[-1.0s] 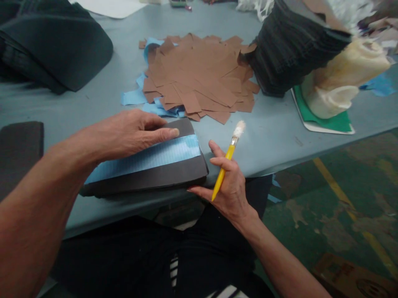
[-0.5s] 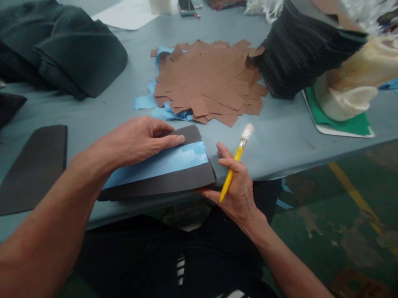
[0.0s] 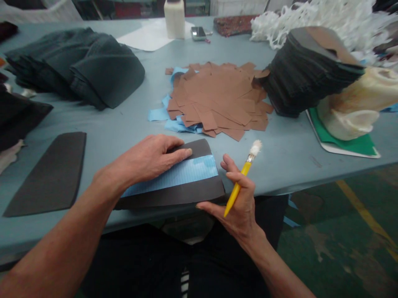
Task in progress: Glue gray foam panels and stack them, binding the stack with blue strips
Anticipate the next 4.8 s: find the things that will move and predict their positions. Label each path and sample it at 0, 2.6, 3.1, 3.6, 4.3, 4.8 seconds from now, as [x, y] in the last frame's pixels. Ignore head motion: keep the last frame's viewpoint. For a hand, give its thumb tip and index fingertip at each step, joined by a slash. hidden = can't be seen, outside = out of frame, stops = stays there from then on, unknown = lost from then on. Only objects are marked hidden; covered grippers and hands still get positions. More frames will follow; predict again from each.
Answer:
dark green fabric panel: [112, 74] [110, 79] [103, 93] [85, 84] hidden hidden
left hand: [193, 152]/[183, 162] [98, 84]/[93, 84] [90, 89]/[90, 92] [62, 67]/[80, 77] outside/[19, 53] unknown

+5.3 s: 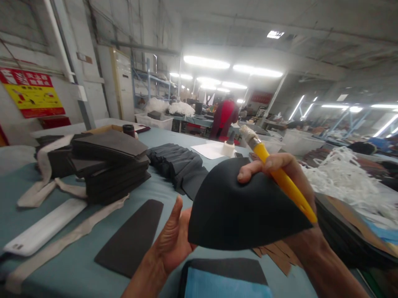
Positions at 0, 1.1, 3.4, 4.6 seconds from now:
yellow-handled glue brush: [275, 172] [333, 289] outside outside
dark green fabric panel: [243, 207] [252, 272] [215, 285] [228, 292]
left hand: [187, 197]/[205, 205] [260, 261]/[236, 248] [226, 281]/[206, 244] outside/[249, 255]
right hand: [258, 180]/[265, 175] [306, 274]/[315, 272] outside outside

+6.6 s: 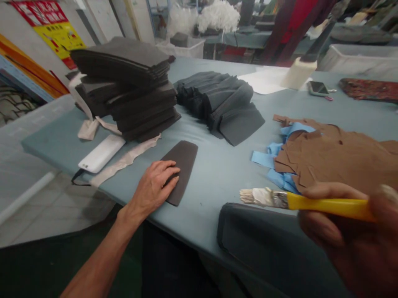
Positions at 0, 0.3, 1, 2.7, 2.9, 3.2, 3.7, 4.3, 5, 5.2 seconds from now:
yellow-handled glue brush: [314, 204] [255, 165] [224, 144] [213, 131] [211, 132] [212, 130] [215, 135] [219, 138] [226, 154] [229, 159]
left hand: [176, 175]/[180, 170] [179, 177]/[182, 171] [187, 178]/[190, 169] unknown
right hand: [360, 179]/[296, 197] [257, 144]/[245, 162] [221, 134]/[223, 145] [208, 123]/[212, 131] [205, 124]/[211, 133] [202, 126]/[210, 135] [203, 130]/[211, 139] [209, 134]/[213, 143] [212, 151]/[218, 162] [215, 155]/[220, 166]

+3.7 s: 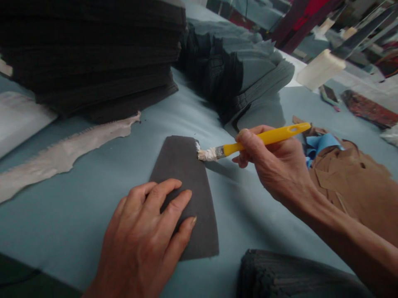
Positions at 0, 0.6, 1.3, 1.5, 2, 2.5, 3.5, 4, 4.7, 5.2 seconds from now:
yellow-handled glue brush: [254, 142] [258, 147] [283, 190] [292, 203] [307, 222] [324, 244] [372, 264] outside hidden hidden
gray foam panel: [183, 197] [183, 197] [183, 197] [183, 197] [183, 197] [183, 197] [183, 197] [183, 190] [183, 193] [191, 183]
left hand: [182, 211]/[189, 194] [184, 212]/[190, 194] [185, 213]/[189, 192] [185, 213]/[190, 192] [189, 206]/[190, 186] [191, 201]/[191, 184] [191, 197]/[187, 180] [171, 233]/[185, 196] [134, 235]/[181, 192] [204, 200]/[179, 187]
right hand: [233, 127]/[239, 145] [237, 134]/[242, 152] [248, 172]/[257, 196] [254, 184]/[262, 207] [262, 200]/[273, 224] [271, 215]/[282, 240] [305, 230]/[314, 260] outside/[357, 276] unknown

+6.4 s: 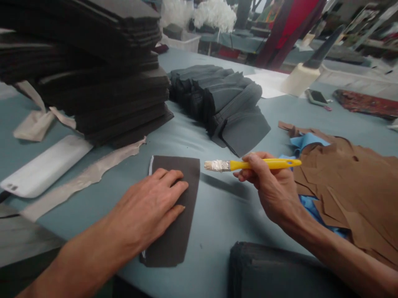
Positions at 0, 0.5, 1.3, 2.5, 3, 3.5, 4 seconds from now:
yellow-handled glue brush: [252, 165] [242, 152] [239, 156] [241, 159] [242, 175] [243, 192] [244, 215]
right hand: [243, 151]/[244, 163] [231, 142]/[231, 152] [225, 147]/[228, 159] [223, 152]/[228, 168] [221, 165]/[229, 184] unknown

